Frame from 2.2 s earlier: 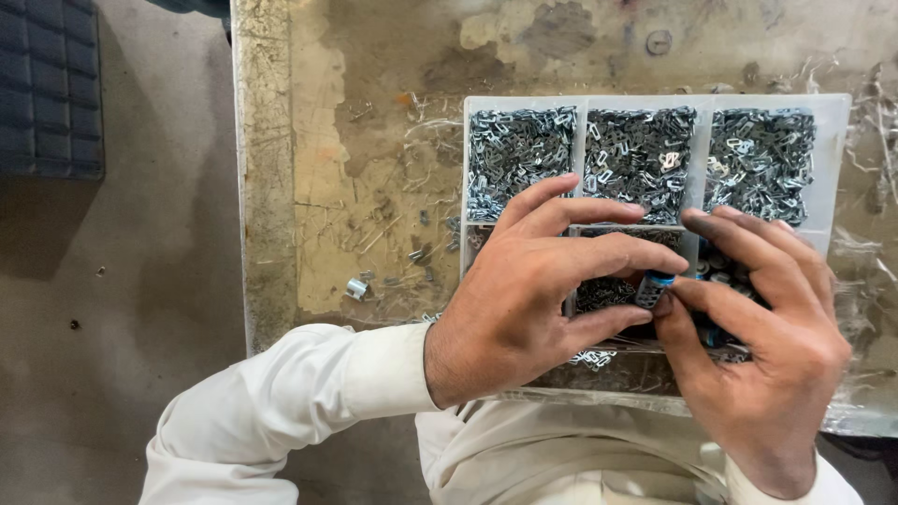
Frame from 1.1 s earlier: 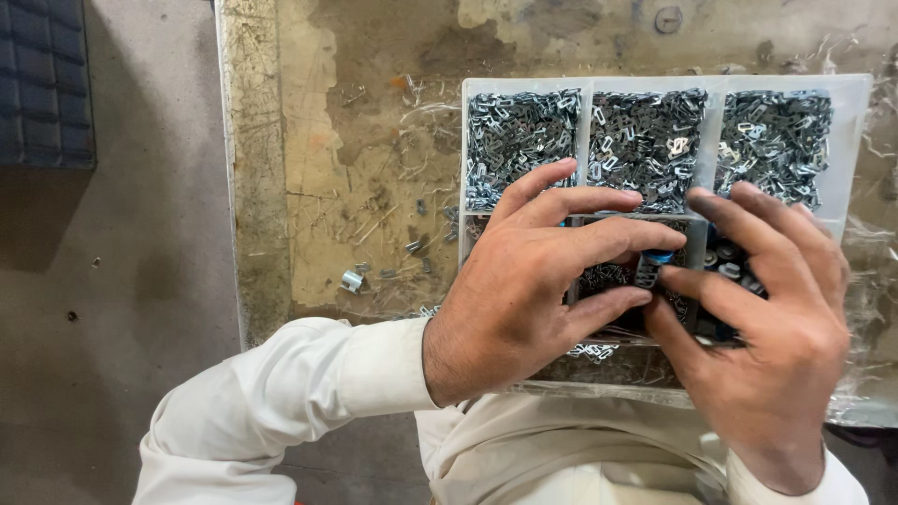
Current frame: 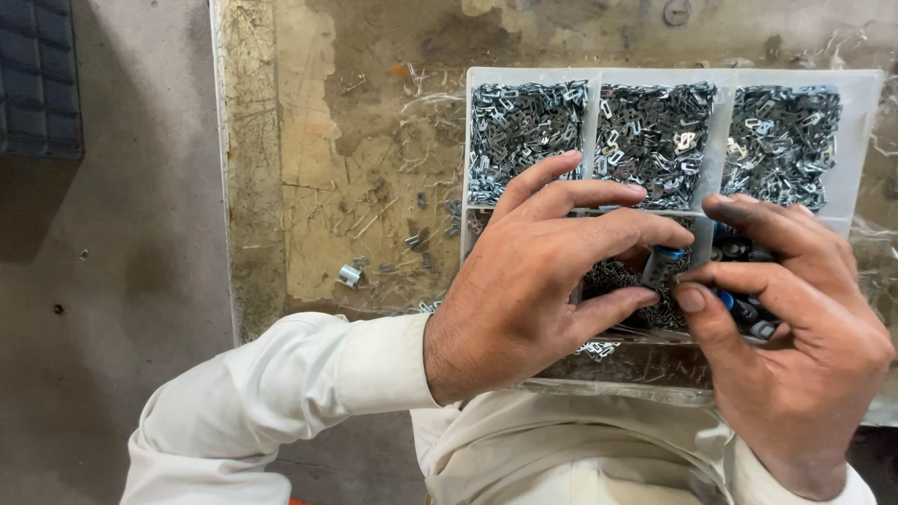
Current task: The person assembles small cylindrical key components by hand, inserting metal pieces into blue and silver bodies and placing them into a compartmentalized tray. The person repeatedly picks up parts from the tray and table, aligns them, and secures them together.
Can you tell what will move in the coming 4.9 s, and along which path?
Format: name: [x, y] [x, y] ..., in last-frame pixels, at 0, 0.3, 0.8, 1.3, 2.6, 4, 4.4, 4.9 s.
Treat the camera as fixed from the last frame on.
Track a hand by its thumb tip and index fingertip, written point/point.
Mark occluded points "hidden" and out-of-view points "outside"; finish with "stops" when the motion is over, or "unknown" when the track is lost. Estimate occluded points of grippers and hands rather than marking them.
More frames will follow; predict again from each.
blue-capped grey lock cylinder: [664, 267] [675, 270] [674, 273] [675, 270] [618, 488] [605, 455] stops
left hand: [648, 306]/[679, 240] [663, 317]/[694, 238] [657, 316]/[690, 244] [651, 311]/[697, 247] outside/[622, 459] [607, 490]/[599, 429] stops
right hand: [677, 284]/[698, 273] [681, 288]/[701, 277] [697, 293]/[709, 283] [699, 290]/[715, 276] outside outside outside outside

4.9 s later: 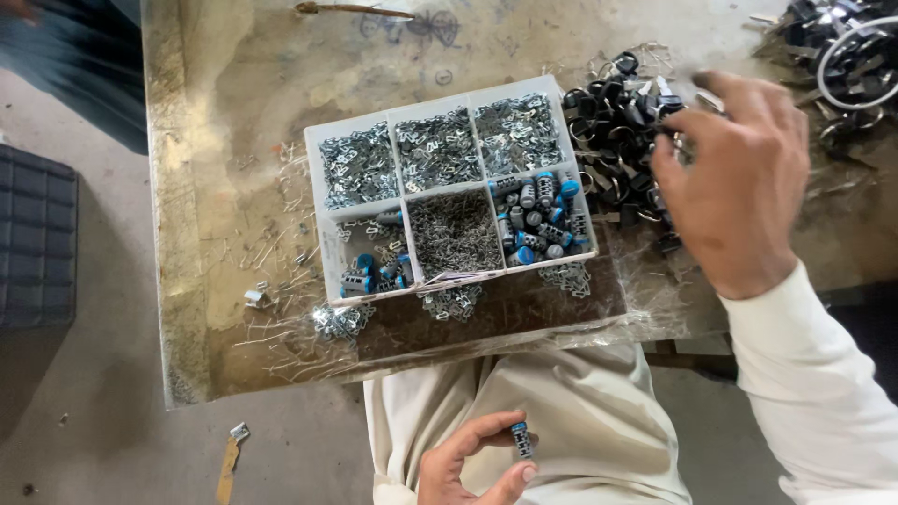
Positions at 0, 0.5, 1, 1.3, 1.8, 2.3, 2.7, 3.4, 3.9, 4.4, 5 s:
blue-capped grey lock cylinder: [522, 439] [524, 439] [517, 438] [513, 432] [497, 410] [497, 409] [497, 405] [496, 401] [503, 399] [505, 407] [498, 400]
black-headed keys on a small ring: [685, 140] [746, 152] [561, 237] [551, 244] [562, 251] stops
left hand: [527, 469]/[513, 419] [529, 468]/[516, 416] [526, 467]/[513, 415] [522, 461]/[507, 410] [503, 439]/[491, 391] [504, 438]/[493, 390] [504, 434]/[492, 387] [505, 425]/[492, 380] stops
right hand: [665, 136]/[677, 127] [753, 170]/[772, 158] [549, 249]/[547, 227] [540, 248]/[546, 230] [561, 324]/[555, 294] [549, 322]/[537, 296] [544, 326]/[534, 301] [575, 338]/[572, 322] [525, 404]/[526, 384] [524, 407]/[522, 389] [547, 352]/[541, 328]

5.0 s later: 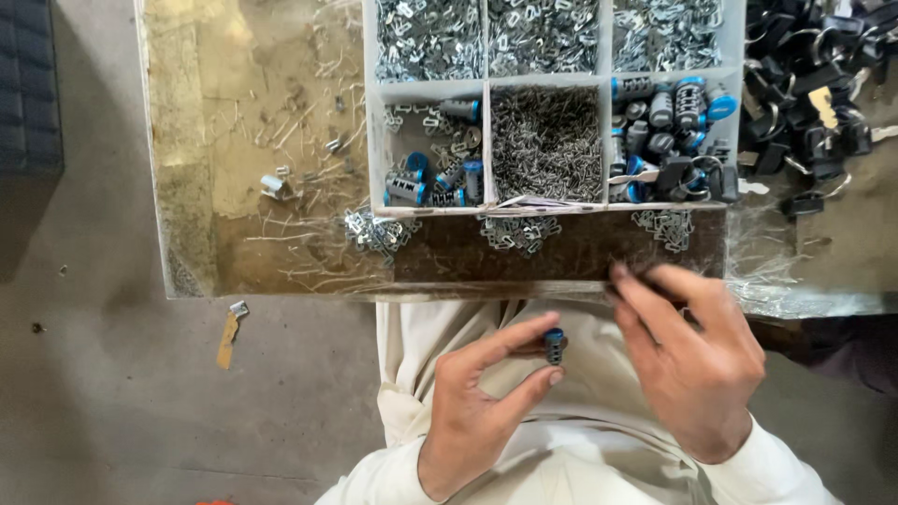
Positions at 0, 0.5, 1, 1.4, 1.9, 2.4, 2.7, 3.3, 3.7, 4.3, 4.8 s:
blue-capped grey lock cylinder: [554, 346] [558, 348] [553, 347] [538, 340] [545, 337] [548, 343] [530, 342] [420, 325] [422, 323] [433, 322] [451, 324]
left hand: [557, 379]/[553, 317] [559, 377]/[552, 320] [555, 375]/[548, 317] [545, 371]/[535, 313] [550, 367]/[541, 311] [549, 372]/[543, 313] [537, 374]/[529, 314] [431, 351]/[412, 304] [432, 348]/[417, 299] [443, 350]/[432, 299] [459, 354]/[446, 300]
right hand: [624, 300]/[628, 273] [582, 355]/[589, 331] [576, 352]/[575, 328] [573, 278]/[566, 244] [574, 346]/[575, 323] [565, 359]/[570, 337] [564, 344]/[562, 325] [439, 279]/[416, 238] [457, 278]/[440, 242] [460, 301]/[451, 274] [482, 329]/[481, 302]

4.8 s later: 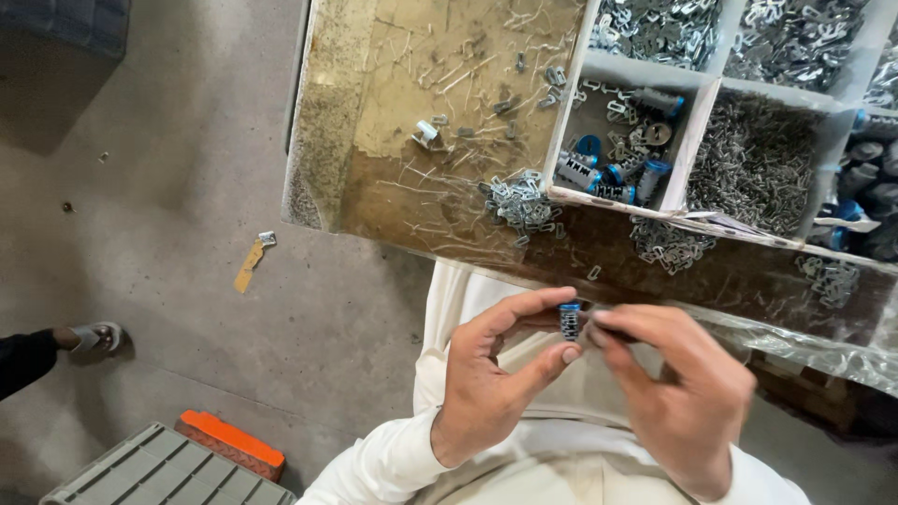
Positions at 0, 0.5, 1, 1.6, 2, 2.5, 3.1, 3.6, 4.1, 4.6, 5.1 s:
blue-capped grey lock cylinder: [570, 321] [581, 330] [572, 322] [573, 329] [530, 306] [607, 342] [635, 358] [642, 362] stops
black-headed keys on a small ring: outside outside outside outside outside outside outside outside outside outside [748, 369]
left hand: [575, 356]/[567, 295] [585, 362]/[579, 299] [577, 355]/[569, 293] [577, 359]/[569, 296] [541, 336]/[525, 281] [616, 377]/[603, 315] [634, 394]/[637, 325] [641, 395]/[647, 328] [634, 385]/[651, 326] [643, 392]/[653, 355] [641, 386]/[644, 353]
right hand: [599, 335]/[610, 307] [604, 343]/[609, 316] [609, 338]/[617, 319] [613, 332]/[614, 304] [594, 304]/[599, 272] [638, 359]/[643, 334] [649, 379]/[662, 359] [652, 383]/[665, 364] [657, 375]/[670, 339] [874, 304]/outside [787, 358]/[771, 332]

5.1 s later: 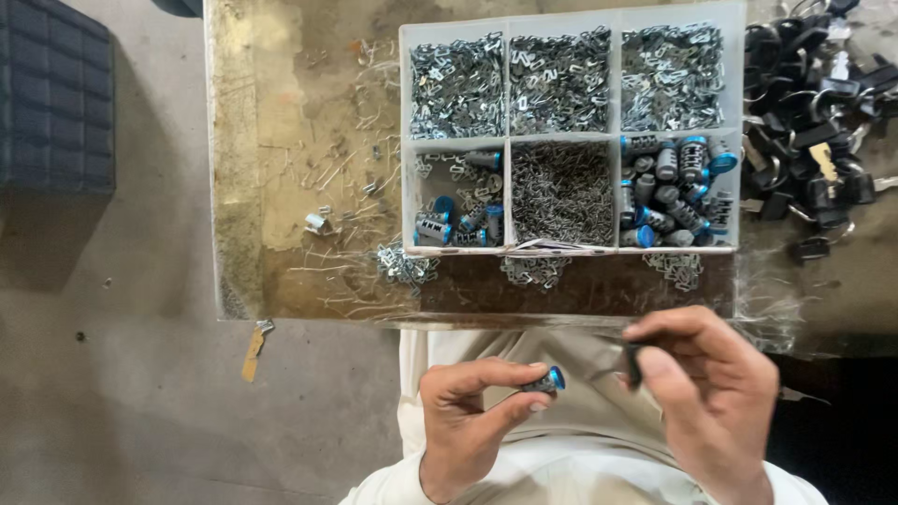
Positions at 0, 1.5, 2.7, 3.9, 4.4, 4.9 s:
blue-capped grey lock cylinder: hidden hidden [591, 164] [589, 176] [589, 190] [589, 190]
left hand: [544, 402]/[540, 371] [515, 356]/[525, 333] [581, 206]/[600, 130] [583, 210]/[596, 141] [580, 222]/[593, 153] [575, 224]/[593, 153]
right hand: [647, 351]/[634, 330] [487, 226]/[480, 207] [603, 216]/[610, 179] [615, 207]/[617, 174] [604, 214]/[616, 179] [604, 210]/[615, 182]

